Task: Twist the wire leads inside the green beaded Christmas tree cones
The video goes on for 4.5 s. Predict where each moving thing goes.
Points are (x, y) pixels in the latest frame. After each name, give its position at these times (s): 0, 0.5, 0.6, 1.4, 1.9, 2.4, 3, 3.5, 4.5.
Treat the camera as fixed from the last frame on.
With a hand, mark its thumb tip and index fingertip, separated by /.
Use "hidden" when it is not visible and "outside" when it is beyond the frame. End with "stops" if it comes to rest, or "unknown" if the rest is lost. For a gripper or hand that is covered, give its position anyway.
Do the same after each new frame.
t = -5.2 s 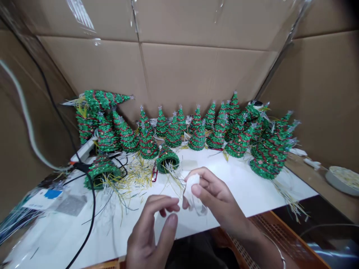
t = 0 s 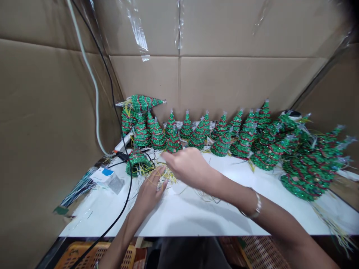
left hand: (165, 183)/(165, 169) (189, 184)/(192, 175) (190, 183)/(194, 175) (199, 180)/(198, 180) (203, 180)/(198, 181) (203, 180)/(200, 180) (196, 179)/(196, 178) (194, 178)/(194, 178) (189, 169)/(190, 169)

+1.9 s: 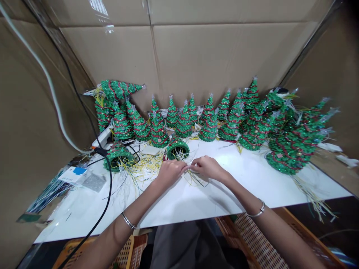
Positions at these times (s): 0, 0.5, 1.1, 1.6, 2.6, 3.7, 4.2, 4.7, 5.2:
left hand: (189, 167)/(184, 169) (188, 167)/(185, 168) (180, 167)/(181, 165) (178, 167)/(179, 166) (171, 158)/(173, 157) (166, 154)/(166, 155) (168, 159)/(168, 157) (169, 160)/(168, 163) (171, 160)/(168, 157)
right hand: (192, 166)/(192, 169) (191, 166)/(192, 171) (190, 161)/(191, 170) (187, 169)/(188, 171) (193, 156)/(190, 150) (168, 156)/(165, 158) (169, 161)/(169, 165) (173, 162)/(173, 164) (174, 162)/(173, 164)

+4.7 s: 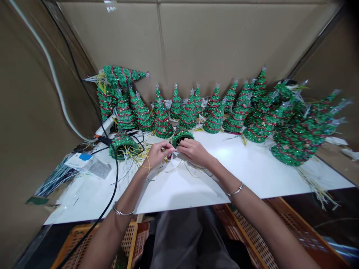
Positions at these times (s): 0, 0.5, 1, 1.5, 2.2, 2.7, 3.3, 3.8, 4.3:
left hand: (176, 149)/(174, 152) (177, 149)/(173, 146) (177, 149)/(174, 153) (176, 150)/(179, 147) (177, 149)/(177, 149) (178, 149)/(176, 152) (178, 149)/(177, 148) (178, 148)/(178, 150) (178, 149)/(180, 147)

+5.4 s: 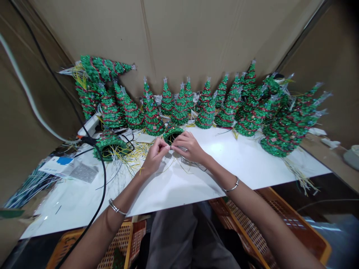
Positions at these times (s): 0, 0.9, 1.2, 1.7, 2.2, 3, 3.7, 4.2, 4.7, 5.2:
left hand: (169, 146)/(167, 148) (170, 145)/(168, 147) (171, 145)/(169, 147) (170, 144)/(168, 147) (175, 146)/(177, 147) (182, 154)/(184, 151) (177, 153)/(177, 154) (172, 158)/(183, 151) (169, 153)/(182, 150) (176, 152)/(189, 146)
right hand: (172, 148)/(172, 149) (172, 148)/(171, 150) (172, 147)/(171, 150) (172, 148)/(173, 150) (186, 127)/(184, 131) (192, 135)/(190, 141) (187, 140)/(189, 145) (187, 137)/(189, 143) stops

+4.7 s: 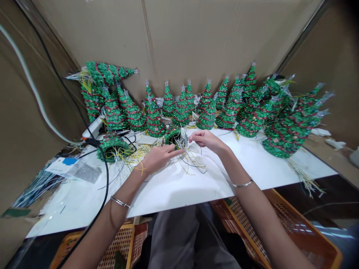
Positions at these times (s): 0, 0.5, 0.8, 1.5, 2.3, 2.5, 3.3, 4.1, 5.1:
left hand: (170, 154)/(183, 151) (177, 153)/(190, 147) (180, 153)/(182, 153) (166, 140)/(170, 138) (171, 141)/(173, 141) (170, 137)/(171, 137) (159, 129)/(159, 128) (157, 129)/(155, 131) (158, 128)/(160, 128)
right hand: (189, 138)/(190, 143) (189, 137)/(190, 142) (181, 144)/(185, 139) (183, 142)/(187, 138) (173, 145)/(169, 140) (172, 141)/(169, 141) (172, 140)/(171, 144) (173, 140)/(172, 144) (175, 141)/(175, 145)

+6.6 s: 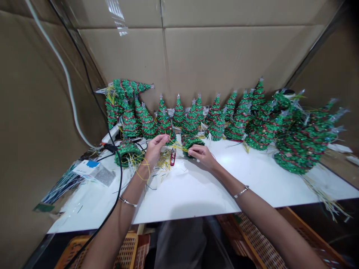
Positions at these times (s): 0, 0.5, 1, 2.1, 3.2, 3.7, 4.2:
left hand: (168, 137)/(169, 137) (154, 132)/(152, 133) (166, 137)/(166, 138) (164, 134)/(163, 135) (175, 144)/(176, 144) (166, 139)/(168, 141) (180, 147)/(181, 145)

